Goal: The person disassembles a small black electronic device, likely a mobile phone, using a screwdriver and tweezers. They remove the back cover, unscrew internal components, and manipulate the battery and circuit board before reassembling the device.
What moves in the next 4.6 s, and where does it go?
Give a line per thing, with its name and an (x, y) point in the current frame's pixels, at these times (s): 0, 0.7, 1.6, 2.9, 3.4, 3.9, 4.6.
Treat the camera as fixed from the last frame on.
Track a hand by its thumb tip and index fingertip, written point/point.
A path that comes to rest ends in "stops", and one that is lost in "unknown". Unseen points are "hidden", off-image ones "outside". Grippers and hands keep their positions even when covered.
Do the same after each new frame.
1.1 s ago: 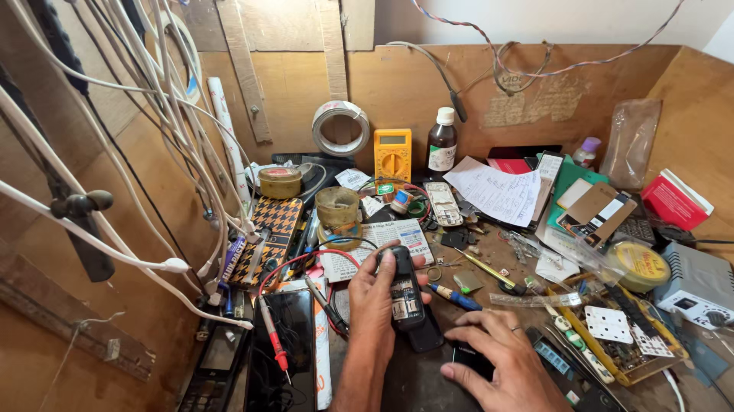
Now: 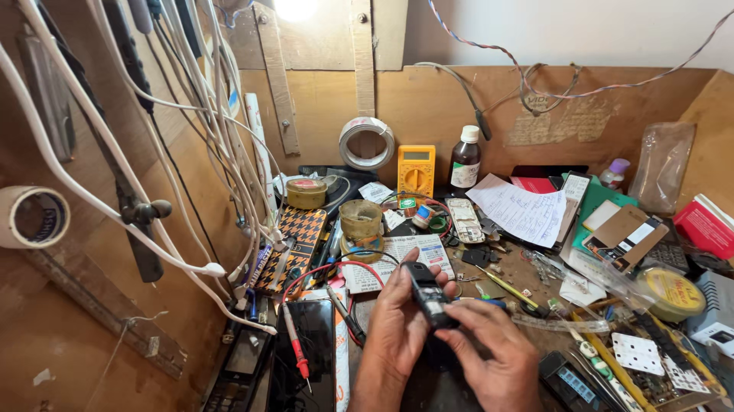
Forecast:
small black keypad phone: (429, 295) (447, 299) (408, 283) (418, 282) (424, 268) (429, 272) (429, 272)
dark blue phone back cover: (442, 342) (442, 342) (442, 342) (473, 315) (477, 311) (478, 315) (474, 320)
left hand: (402, 266)/(416, 250) (408, 271)/(419, 267) (403, 267)/(406, 253) (429, 272)/(397, 246) (427, 262)/(404, 229) (417, 262)/(410, 236) (458, 310)/(420, 277)
right hand: (443, 333)/(452, 307) (479, 319)/(482, 303) (477, 316)/(480, 304) (464, 330)/(491, 304) (468, 327)/(498, 304) (466, 326)/(496, 303) (613, 318)/(586, 299)

